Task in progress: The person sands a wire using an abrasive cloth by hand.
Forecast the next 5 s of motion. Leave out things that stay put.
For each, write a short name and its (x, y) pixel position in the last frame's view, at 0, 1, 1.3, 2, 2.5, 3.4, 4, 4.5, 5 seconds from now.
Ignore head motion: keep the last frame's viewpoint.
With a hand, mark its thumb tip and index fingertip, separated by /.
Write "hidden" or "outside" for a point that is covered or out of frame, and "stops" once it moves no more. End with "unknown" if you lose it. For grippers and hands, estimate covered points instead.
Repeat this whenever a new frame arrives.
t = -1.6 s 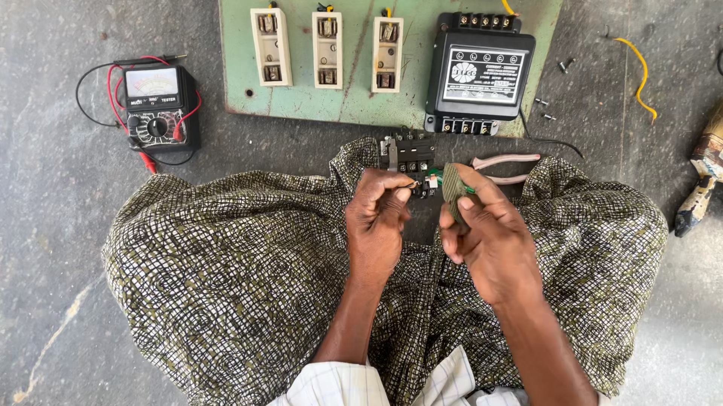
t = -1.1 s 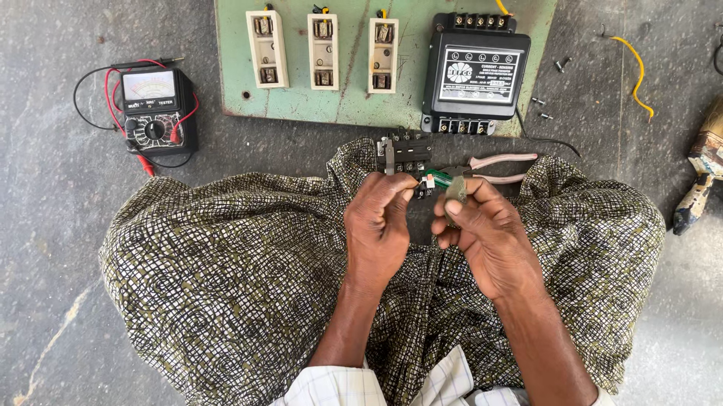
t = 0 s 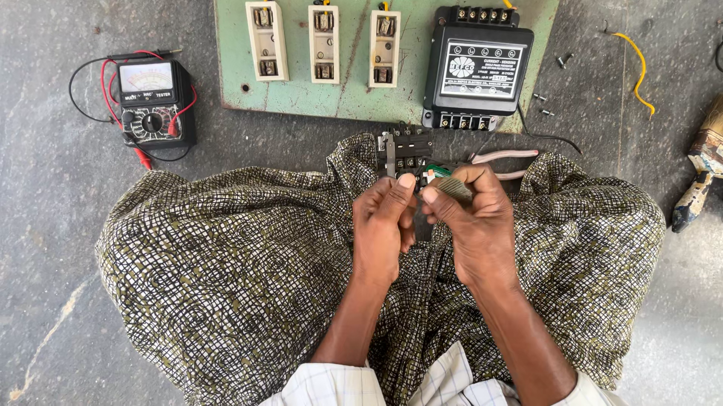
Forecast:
grey-green abrasive cloth: (450, 188) (427, 181) (430, 187) (433, 193) (434, 192) (433, 190) (433, 187) (440, 183) (442, 192)
bent dark insulated wire: hidden (472, 163) (471, 164) (481, 164) (472, 166) (455, 170) (461, 177) hidden hidden
left hand: (406, 178)/(410, 206) (407, 180)/(401, 214) (407, 185)/(399, 219) (408, 186)/(404, 214) (422, 185)/(414, 212) (411, 188)/(400, 218) (411, 185)/(401, 211) (421, 193)/(405, 221) (421, 198)/(409, 214)
right hand: (431, 192)/(448, 187) (430, 187)/(430, 203) (429, 195)/(432, 204) (430, 196)/(429, 201) (435, 199)/(431, 201) (431, 197)/(433, 204) (431, 193)/(436, 205) (432, 191)/(427, 196) (437, 193)/(432, 198)

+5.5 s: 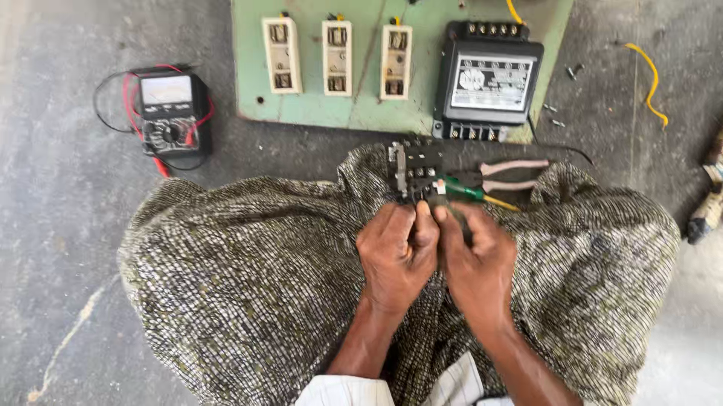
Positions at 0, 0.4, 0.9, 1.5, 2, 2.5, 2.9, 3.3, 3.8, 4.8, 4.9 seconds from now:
grey-green abrasive cloth: (448, 211) (457, 217) (473, 214) (501, 191) (491, 197) (455, 203) (453, 193) (455, 206) (451, 191) (459, 207) (466, 208)
bent dark insulated wire: hidden hidden (451, 188) (468, 178) (465, 194) (487, 206) (488, 202) (485, 195) (488, 200) (483, 200) (490, 205)
left hand: (426, 205)/(414, 229) (410, 199)/(402, 223) (433, 205)/(428, 210) (417, 195)/(441, 227) (434, 202)/(438, 223) (435, 204)/(439, 226) (442, 208)/(441, 233) (436, 203)/(434, 229) (441, 208)/(441, 231) (440, 211)/(443, 231) (444, 212)/(446, 229)
right hand: (444, 213)/(442, 207) (455, 227)/(449, 232) (488, 219)/(476, 210) (516, 191)/(508, 189) (507, 201)/(494, 194) (466, 206)/(456, 207) (465, 204)/(457, 200) (464, 209)/(459, 209) (463, 197)/(455, 200) (464, 210)/(456, 206) (475, 206)/(467, 212)

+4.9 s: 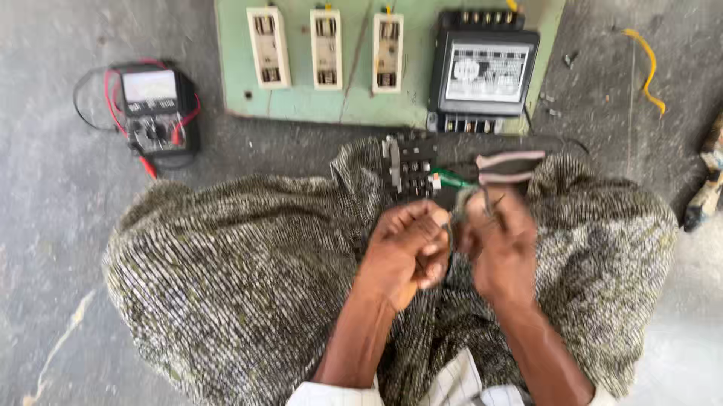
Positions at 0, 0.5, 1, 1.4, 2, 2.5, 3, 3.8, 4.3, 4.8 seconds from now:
grey-green abrasive cloth: (463, 205) (499, 232) (490, 232) (482, 216) (468, 212) (473, 208) (472, 203) (473, 208) (488, 230) (553, 259)
bent dark insulated wire: (487, 203) (485, 195) (496, 192) (504, 210) (510, 227) (513, 225) (512, 224) (510, 229) (522, 242) (514, 195)
left hand: (440, 212)/(442, 230) (439, 212)/(441, 223) (446, 213)/(454, 220) (442, 212)/(454, 227) (447, 220)/(455, 241) (450, 225)/(458, 241) (452, 228)/(459, 243) (449, 228)/(455, 245) (461, 230)/(470, 245) (455, 223)/(459, 214)
right hand: (472, 203)/(464, 210) (522, 222)/(489, 225) (499, 211)/(483, 218) (493, 235)/(497, 199) (474, 216)/(475, 196) (473, 213)/(476, 197) (476, 211)/(480, 199) (476, 216)/(482, 204) (481, 241)/(487, 222) (557, 270)/(559, 251)

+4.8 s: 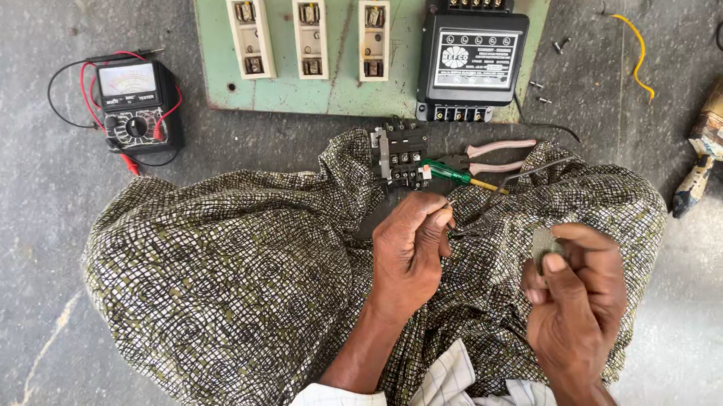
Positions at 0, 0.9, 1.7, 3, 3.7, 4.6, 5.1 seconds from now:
grey-green abrasive cloth: (544, 247) (473, 193) (583, 208) (468, 188) (486, 185) (477, 185) (466, 218)
bent dark insulated wire: (505, 184) hidden (489, 197) (453, 195) (481, 198) (488, 176) (477, 170)
left hand: (447, 213)/(450, 204) (449, 224)/(455, 216) (425, 211)/(435, 208) (453, 205)/(447, 220) (464, 233)/(468, 209) (431, 199)/(443, 215) (433, 202)/(434, 215)
right hand: (549, 257)/(550, 239) (478, 205)/(477, 176) (601, 219)/(588, 214) (474, 211)/(465, 200) (502, 168)/(496, 182) (496, 197)/(482, 195) (474, 228)/(471, 205)

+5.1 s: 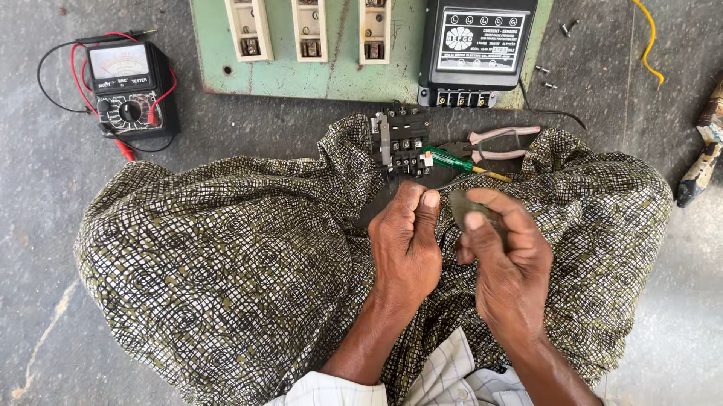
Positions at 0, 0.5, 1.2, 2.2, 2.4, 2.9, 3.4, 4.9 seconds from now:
grey-green abrasive cloth: (468, 210) (448, 193) (463, 209) (452, 204) (453, 197) (455, 199) (456, 199) (455, 208)
bent dark insulated wire: (480, 160) (479, 170) hidden hidden hidden hidden (471, 192) hidden
left hand: (433, 193)/(434, 207) (436, 198)/(434, 205) (432, 194)/(434, 207) (424, 192)/(431, 213) (430, 194)/(430, 219) (436, 204)/(435, 215) (439, 219)/(442, 220) (421, 193)/(427, 217)
right hand: (476, 220)/(473, 196) (457, 201)/(475, 197) (459, 211)/(480, 201) (454, 213)/(476, 202) (457, 205)/(479, 197) (461, 205)/(480, 194) (459, 203)/(481, 183) (457, 214)/(479, 200)

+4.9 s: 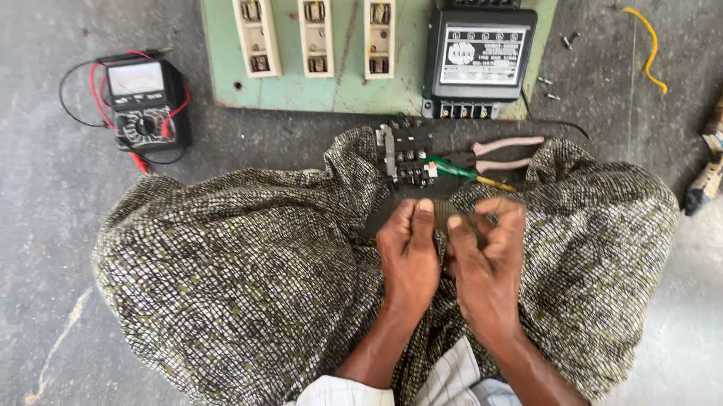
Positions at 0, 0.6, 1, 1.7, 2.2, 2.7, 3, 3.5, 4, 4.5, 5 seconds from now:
grey-green abrasive cloth: (454, 215) (444, 201) (443, 213) (442, 198) (446, 200) (464, 207) (464, 180) (477, 182) (483, 193) (453, 191) (450, 189)
bent dark insulated wire: hidden hidden hidden hidden (452, 191) (440, 198) (438, 207) (456, 212) (444, 246) (440, 252) (437, 253)
left hand: (421, 200)/(427, 224) (421, 206)/(424, 231) (418, 202)/(423, 232) (422, 207)/(422, 237) (426, 205)/(427, 230) (418, 199)/(417, 230) (423, 199)/(423, 229) (446, 214)/(452, 205) (438, 203)/(441, 205) (433, 203)/(434, 207) (431, 209)/(432, 213)
right hand: (456, 221)/(477, 207) (448, 214)/(467, 193) (445, 218)/(450, 192) (448, 212)/(448, 185) (448, 211)/(447, 190) (467, 204)/(459, 185) (449, 208)/(449, 189) (471, 214)/(466, 192) (477, 210)/(482, 169) (455, 210)/(457, 177) (447, 206)/(453, 174)

